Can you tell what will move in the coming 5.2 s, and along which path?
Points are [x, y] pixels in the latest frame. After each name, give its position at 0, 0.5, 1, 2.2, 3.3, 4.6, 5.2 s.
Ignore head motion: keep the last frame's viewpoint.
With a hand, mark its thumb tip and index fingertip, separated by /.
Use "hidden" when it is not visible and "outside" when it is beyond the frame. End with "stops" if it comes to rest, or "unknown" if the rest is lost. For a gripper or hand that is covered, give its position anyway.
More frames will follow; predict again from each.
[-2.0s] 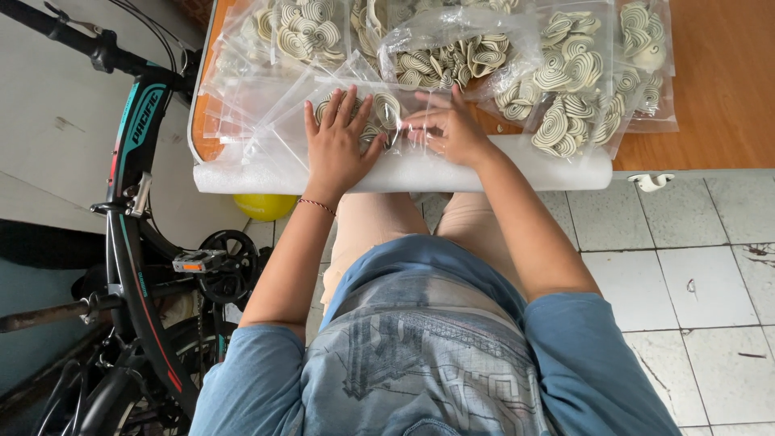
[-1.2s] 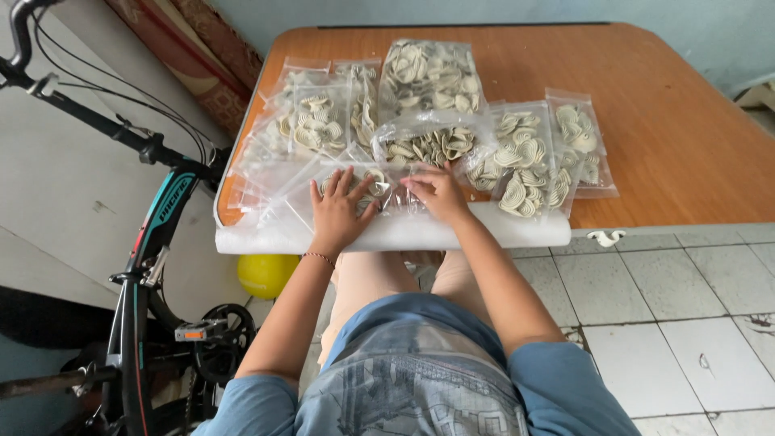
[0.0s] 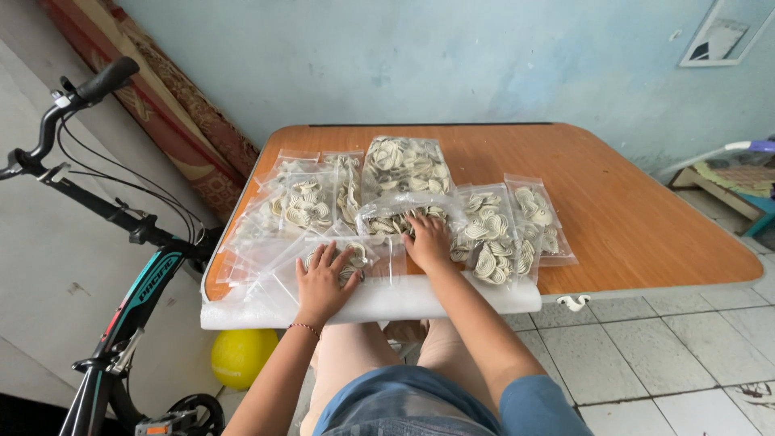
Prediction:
round spiral-striped cracker: hidden hidden hidden hidden hidden [421, 225] [419, 242]
right hand: [403, 235]/[407, 219] [403, 231]/[405, 221] [400, 234]/[406, 226] [413, 232]/[410, 228] [412, 235]/[412, 228] [410, 224]/[415, 218] [407, 241]/[407, 235]

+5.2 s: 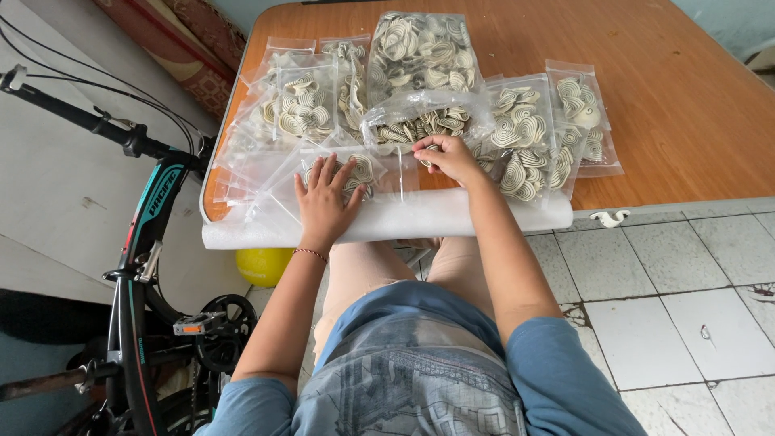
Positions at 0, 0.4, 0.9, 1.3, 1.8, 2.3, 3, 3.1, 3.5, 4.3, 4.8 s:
round spiral-striped cracker: [429, 155] [431, 157] [431, 162] [424, 162] [415, 166] [399, 167] [385, 177] [384, 178] [378, 177] [377, 177] [385, 182]
right hand: [416, 155]/[415, 147] [414, 162]/[415, 154] [410, 164]/[407, 154] [415, 165]/[409, 151] [417, 168]/[406, 151] [405, 168]/[406, 155] [395, 178]/[399, 168] [394, 178]/[398, 170] [393, 177]/[397, 170] [389, 184]/[394, 171] [396, 178]/[403, 172]

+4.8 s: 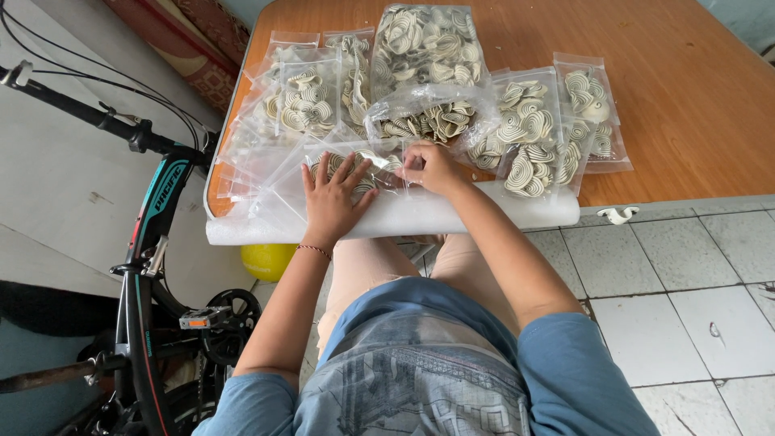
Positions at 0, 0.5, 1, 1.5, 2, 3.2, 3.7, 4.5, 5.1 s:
round spiral-striped cracker: hidden hidden hidden hidden hidden hidden hidden [426, 128] [419, 158]
right hand: [400, 174]/[407, 168] [395, 174]/[395, 165] [397, 174]/[393, 162] [398, 171]/[393, 162] [400, 168]/[395, 162] [419, 154]/[415, 143] [411, 160]/[413, 150] [430, 136]/[433, 125] [424, 154]/[417, 143]

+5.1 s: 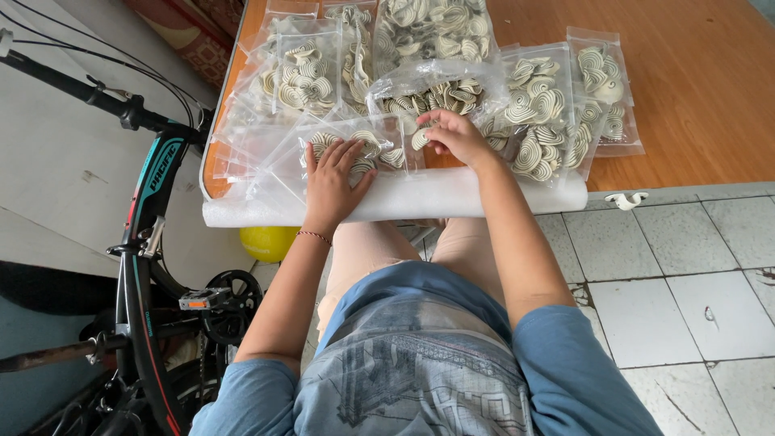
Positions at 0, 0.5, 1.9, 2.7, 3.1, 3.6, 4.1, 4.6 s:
round spiral-striped cracker: [421, 138] [404, 133] [391, 129] [386, 129] [386, 141] stops
right hand: [426, 133]/[419, 122] [423, 136]/[423, 129] [403, 150]/[405, 139] [404, 138]/[401, 124] [404, 144]/[408, 135] [402, 150]/[407, 139] [432, 126]/[429, 108] [416, 136]/[409, 129]

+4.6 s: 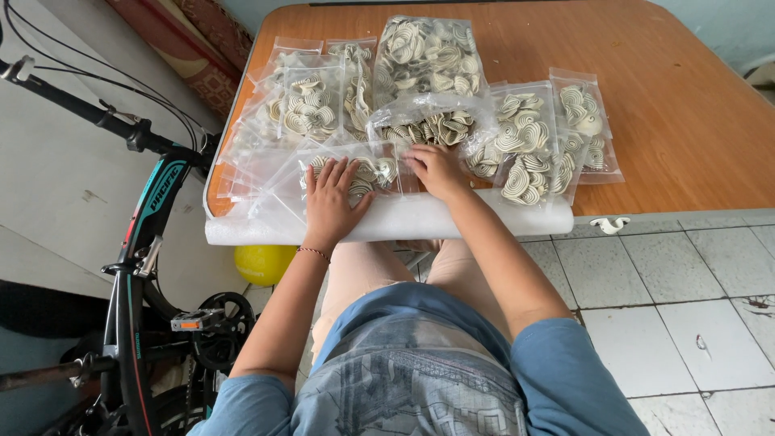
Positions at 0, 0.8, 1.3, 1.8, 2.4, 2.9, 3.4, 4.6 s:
round spiral-striped cracker: hidden hidden [422, 153] [418, 159] [408, 163] [399, 185] [389, 187] [385, 188]
right hand: [410, 162]/[404, 156] [415, 166]/[415, 158] [429, 151]/[426, 138] [422, 160]/[413, 143] [411, 160]/[415, 155] [403, 181]/[401, 172] [405, 185]/[398, 178] [400, 183]/[391, 164]

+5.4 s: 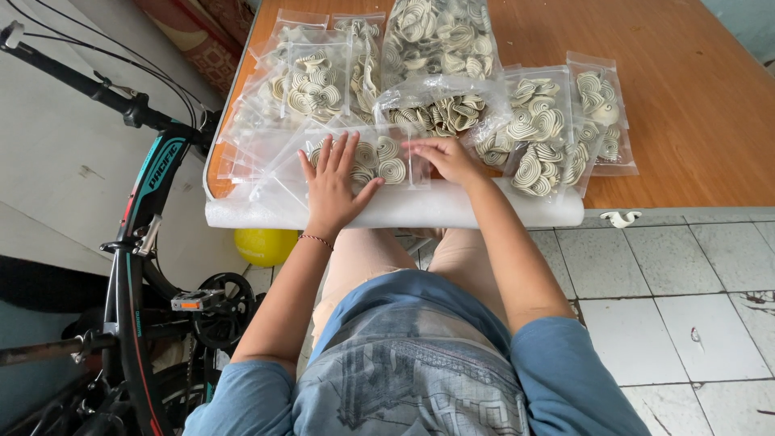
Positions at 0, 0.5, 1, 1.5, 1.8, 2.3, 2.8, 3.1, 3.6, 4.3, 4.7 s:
small clear zip bag of spiral crackers: [368, 159] [391, 150] [440, 180] [463, 164] [426, 117] [408, 118] [406, 126] [408, 127] stops
round spiral-striped cracker: [386, 148] [408, 135] hidden hidden hidden hidden hidden hidden hidden hidden hidden
round spiral-striped cracker: [392, 171] [415, 160] [464, 174] [484, 163] [443, 105] [412, 104] [405, 117] [404, 107] [409, 112] [417, 115] [419, 122]
left hand: [383, 179]/[358, 134] [343, 159]/[316, 125] [357, 154]/[361, 142] [394, 167]/[401, 148] [411, 157]/[408, 134] [420, 155]/[385, 120] [418, 162]/[387, 126] [414, 160]/[392, 131] [410, 161]/[397, 141] [423, 164]/[401, 129] [418, 163]/[393, 119]
right hand: [416, 144]/[406, 140] [456, 123]/[429, 128] [495, 94]/[460, 131] [527, 59]/[481, 118] [532, 52]/[455, 53] [434, 130]/[434, 109] [418, 149]/[412, 132] [412, 147]/[419, 133] [400, 150]/[419, 127] [415, 142]/[415, 142] [442, 134]/[429, 115]

